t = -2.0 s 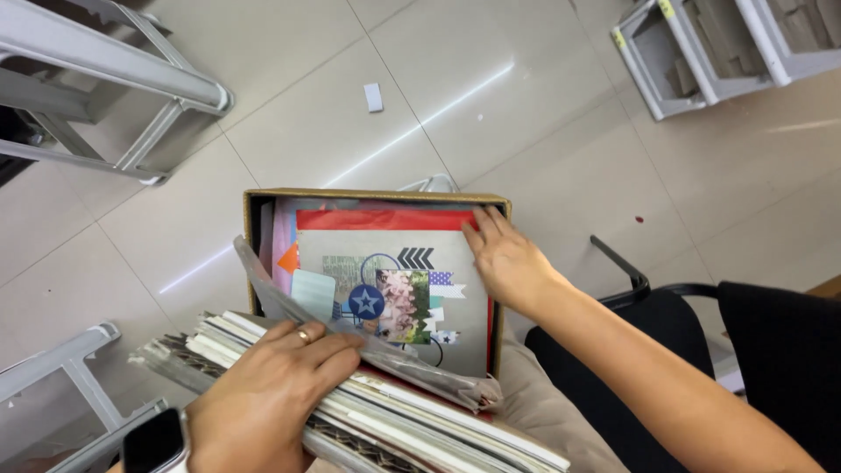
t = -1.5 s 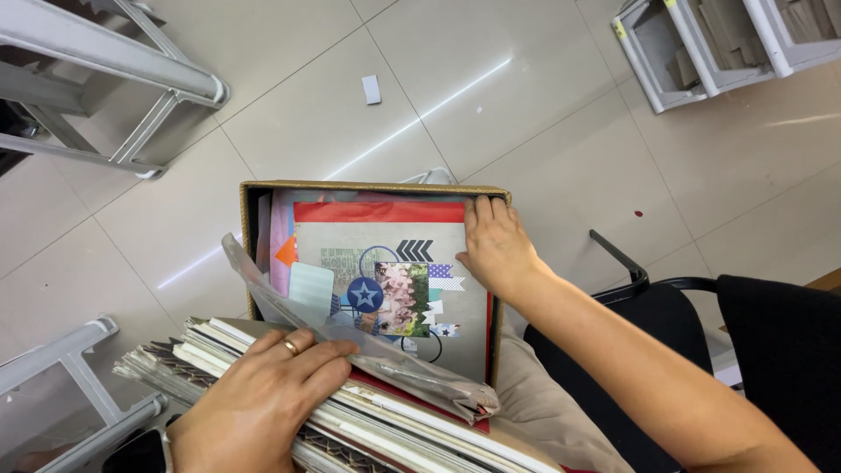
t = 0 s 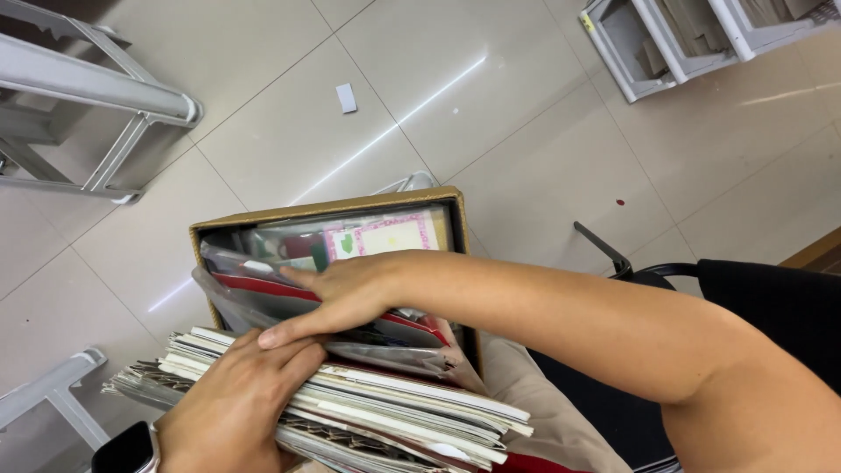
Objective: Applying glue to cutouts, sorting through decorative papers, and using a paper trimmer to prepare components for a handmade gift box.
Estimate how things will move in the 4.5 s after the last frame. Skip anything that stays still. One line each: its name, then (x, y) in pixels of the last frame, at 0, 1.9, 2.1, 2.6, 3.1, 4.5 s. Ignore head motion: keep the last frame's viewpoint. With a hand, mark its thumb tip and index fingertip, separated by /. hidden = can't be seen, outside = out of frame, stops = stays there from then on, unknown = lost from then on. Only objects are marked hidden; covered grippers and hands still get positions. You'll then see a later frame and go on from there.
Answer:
thick stack of paper pads: (335, 407) (310, 417) (315, 434) (354, 438) (356, 441) (325, 455)
clear envelope with teal and red chevron papers: (328, 335) hidden (657, 374) (633, 335) stops
clear snap envelope of pink and colorful paper scraps: (315, 279) hidden (656, 275) (625, 265) stops
clear sleeve with pink-framed paper: (361, 243) (361, 243) (361, 243) (361, 243) (298, 293) (329, 272)
left hand: (291, 456)/(312, 380) outside/(308, 421) outside/(309, 426) outside/(315, 415) (288, 469)/(314, 400) (278, 429)/(305, 404)

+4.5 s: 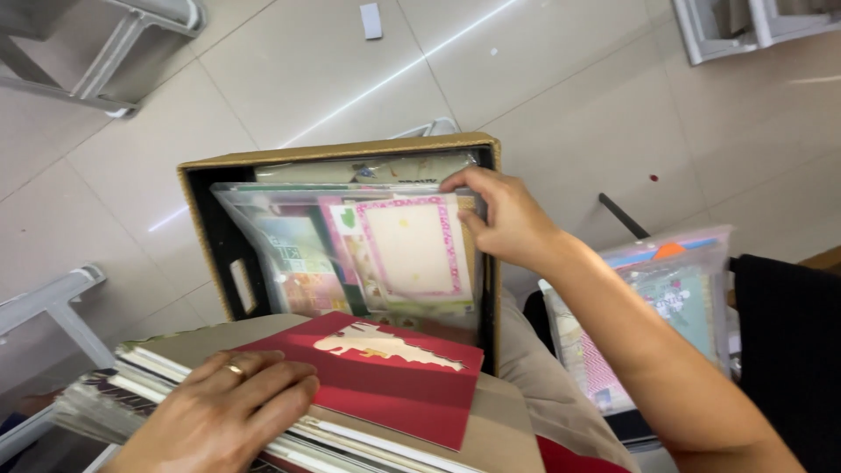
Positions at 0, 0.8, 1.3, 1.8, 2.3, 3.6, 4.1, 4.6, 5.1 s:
thick stack of paper pads: (322, 407) (349, 270) (292, 120) stops
clear envelope with teal and red chevron papers: (650, 315) (650, 315) (649, 339) (668, 325) (634, 333) (526, 256) (672, 251) (648, 348) (632, 413)
scrapbook page with hexagons and photo: hidden hidden hidden hidden hidden (337, 444) (385, 403) (393, 413) (393, 413)
red cardstock sheet: hidden hidden hidden hidden hidden (260, 271) (324, 229) (336, 242) (336, 242)
clear snap envelope of pink and colorful paper scraps: (664, 250) (664, 250) (664, 250) (652, 234) (651, 295) (251, 355) (260, 330) stops
small mint LIFE card: hidden hidden hidden hidden hidden outside (327, 458) (340, 453) (318, 444)
left hand: (280, 410)/(311, 384) (340, 235)/(377, 169) (677, 287)/(687, 252) (587, 276)/(571, 262) (588, 396)/(599, 389) (304, 472)/(280, 445) (321, 450)/(256, 443) outside/(334, 425) outside/(349, 442)
right hand: (463, 214)/(445, 191) (622, 326)/(595, 313) (666, 395)/(667, 410) (685, 368)/(678, 376) (649, 370)/(647, 358) (677, 263)/(677, 249) (798, 309)/(781, 269) unknown

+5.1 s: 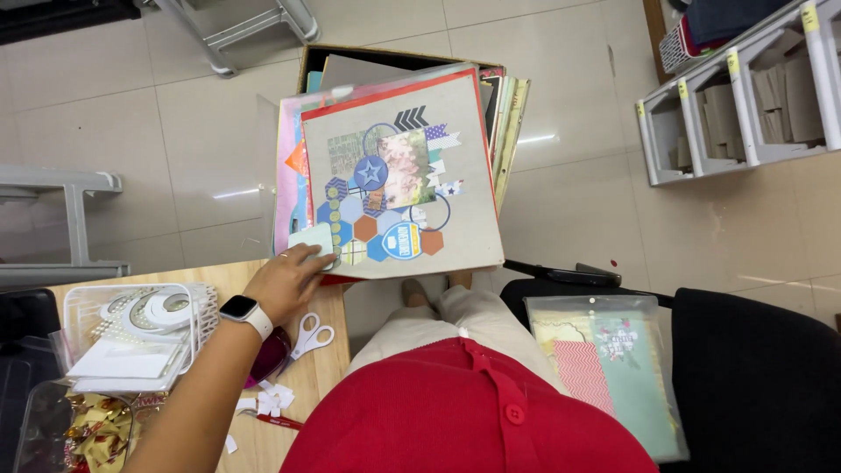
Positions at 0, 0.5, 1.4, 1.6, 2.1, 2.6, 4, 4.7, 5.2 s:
scrapbook page with hexagons and photo: (401, 177) (405, 173) (449, 86) (411, 121) (389, 163) (397, 138) (521, 130) (554, 131) (450, 162)
red cardstock sheet: (394, 95) (394, 95) (394, 95) (394, 95) (394, 95) (394, 95) (450, 153) (484, 122) (413, 174)
clear snap envelope of pink and colorful paper scraps: (294, 164) (294, 164) (294, 164) (294, 164) (294, 164) (294, 164) (294, 164) (388, 165) (320, 218)
small mint LIFE card: (311, 244) (322, 247) (285, 279) (279, 292) (236, 432) (280, 471) (267, 459) stops
left hand: (316, 277)/(334, 257) (331, 281)/(346, 263) (279, 302)/(264, 279) (274, 317)/(254, 287) (228, 411)/(223, 442) outside (402, 253)/(397, 231) (312, 231)/(297, 227) (369, 269)/(354, 238)
right hand: (642, 438)/(659, 422) (517, 199)/(505, 199) (543, 192)/(547, 173) (511, 204)/(514, 179) (492, 184)/(509, 188) (504, 140)/(512, 132) (637, 174)/(638, 153) (638, 208)/(640, 180) (546, 203)/(546, 180)

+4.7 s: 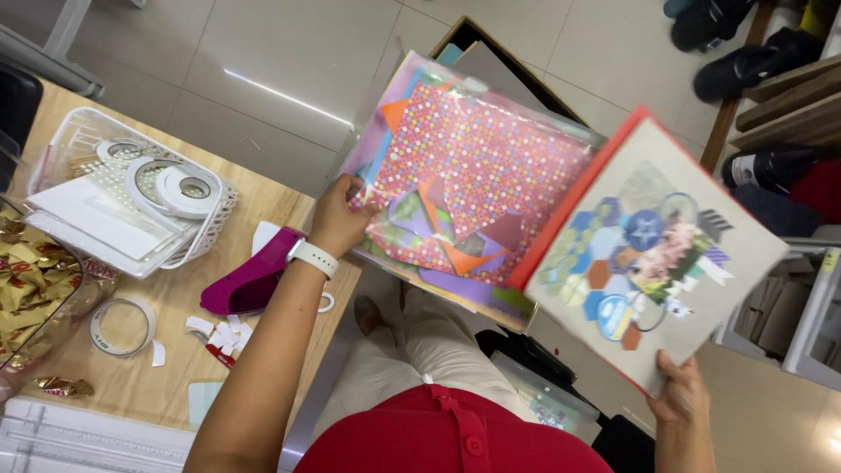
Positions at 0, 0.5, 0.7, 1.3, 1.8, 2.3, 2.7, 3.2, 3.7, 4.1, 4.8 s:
scrapbook page with hexagons and photo: (650, 256) (556, 227) (578, 220) (570, 221) (515, 233) (524, 223) (630, 200) (551, 180) (603, 202) hidden hidden
red cardstock sheet: (576, 200) (463, 204) (503, 182) (510, 172) (375, 228) (464, 144) (711, 193) (644, 153) (652, 187) (587, 308) (569, 306)
clear snap envelope of pink and colorful paper scraps: (473, 184) (416, 208) (434, 211) (439, 183) (405, 183) (436, 160) (540, 108) (485, 89) (491, 118) (487, 146) (500, 149)
left hand: (376, 206)/(362, 192) (451, 298)/(452, 259) (471, 343)/(483, 277) (456, 305)/(467, 285) (398, 236)/(372, 213) (446, 258)/(446, 248) (477, 266)/(504, 260) (435, 197)/(453, 188) (437, 225)/(455, 226) (411, 240)/(420, 265) (422, 273)/(435, 282)
right hand: (657, 351)/(668, 327) (589, 304)/(597, 281) (582, 302)/(588, 278) (572, 301)/(579, 279) (573, 298)/(589, 266) (557, 284)/(564, 275) (499, 252)/(498, 241) (559, 187)/(637, 149) (807, 166)/(755, 157) (580, 98)/(551, 76) (548, 111)/(533, 55)

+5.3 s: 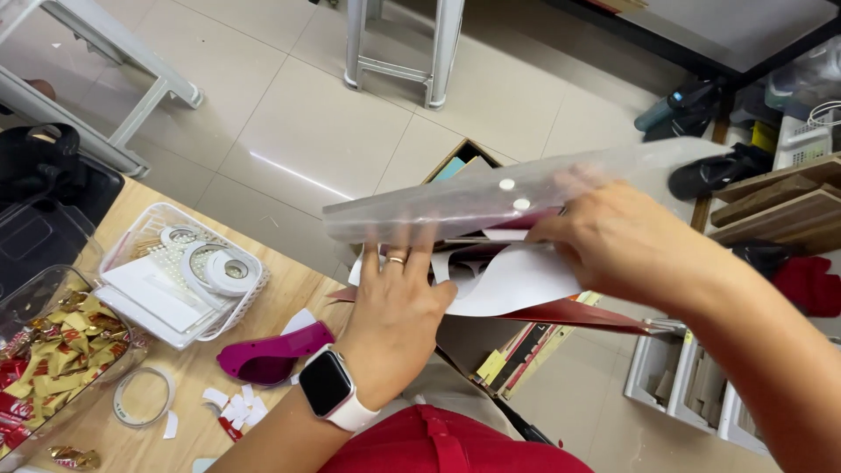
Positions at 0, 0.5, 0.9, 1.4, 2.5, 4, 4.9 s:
scrapbook page with hexagons and photo: hidden hidden hidden hidden hidden (501, 338) outside
red cardstock sheet: (552, 315) (568, 322) (560, 347) (552, 279) hidden hidden (363, 284)
clear snap envelope of pink and colorful paper scraps: (493, 236) (511, 246) (493, 239) (489, 212) (493, 248) (388, 251) (362, 263)
red, black and pink patterned paper strip: hidden hidden hidden (483, 221) (503, 272) (532, 223) outside
left hand: (410, 305)/(431, 307) (410, 319)/(438, 311) (427, 340)/(444, 346) (415, 291)/(432, 254) (394, 319)/(408, 290) (410, 301)/(376, 261) outside
right hand: (560, 256)/(527, 246) (539, 256)/(511, 241) (553, 214)/(499, 202) (549, 194)/(539, 188) (567, 285)/(561, 289) (642, 237)/(640, 228) outside

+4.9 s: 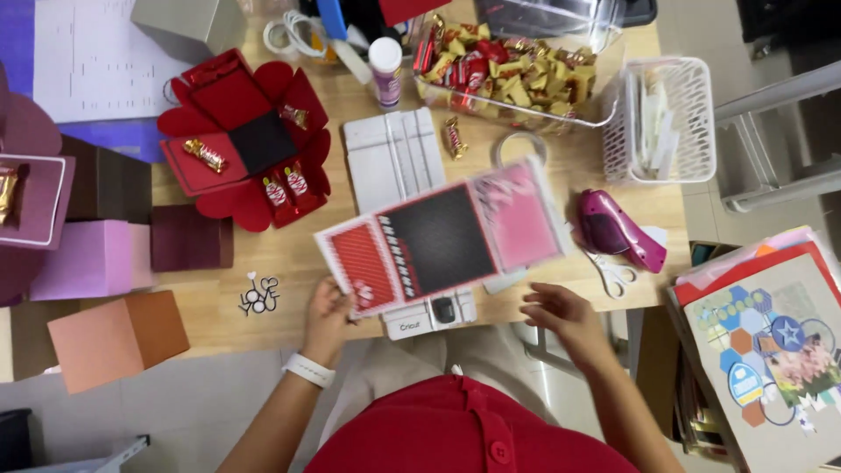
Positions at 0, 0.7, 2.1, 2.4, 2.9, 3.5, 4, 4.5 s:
red, black and pink patterned paper strip: (440, 239) (409, 221) (397, 254) (343, 240) (388, 292) (334, 217) (331, 266) (308, 288)
white Cricut paper trimmer: (407, 217) (403, 222) (378, 235) (339, 183) (422, 246) (473, 273) (420, 276) (431, 244)
left hand: (356, 295)/(348, 280) (351, 305)/(348, 291) (352, 308)/(353, 302) (268, 339)/(262, 335) (245, 354)/(227, 358) (237, 281)/(244, 274) (243, 308)/(253, 306) (227, 339)/(238, 335)
right hand: (529, 313)/(534, 290) (419, 292)/(444, 243) (444, 278)/(449, 264) (427, 270)/(438, 216) (418, 230)/(430, 205) (495, 238)/(497, 244) (448, 255)/(452, 249) (454, 238)/(468, 225)

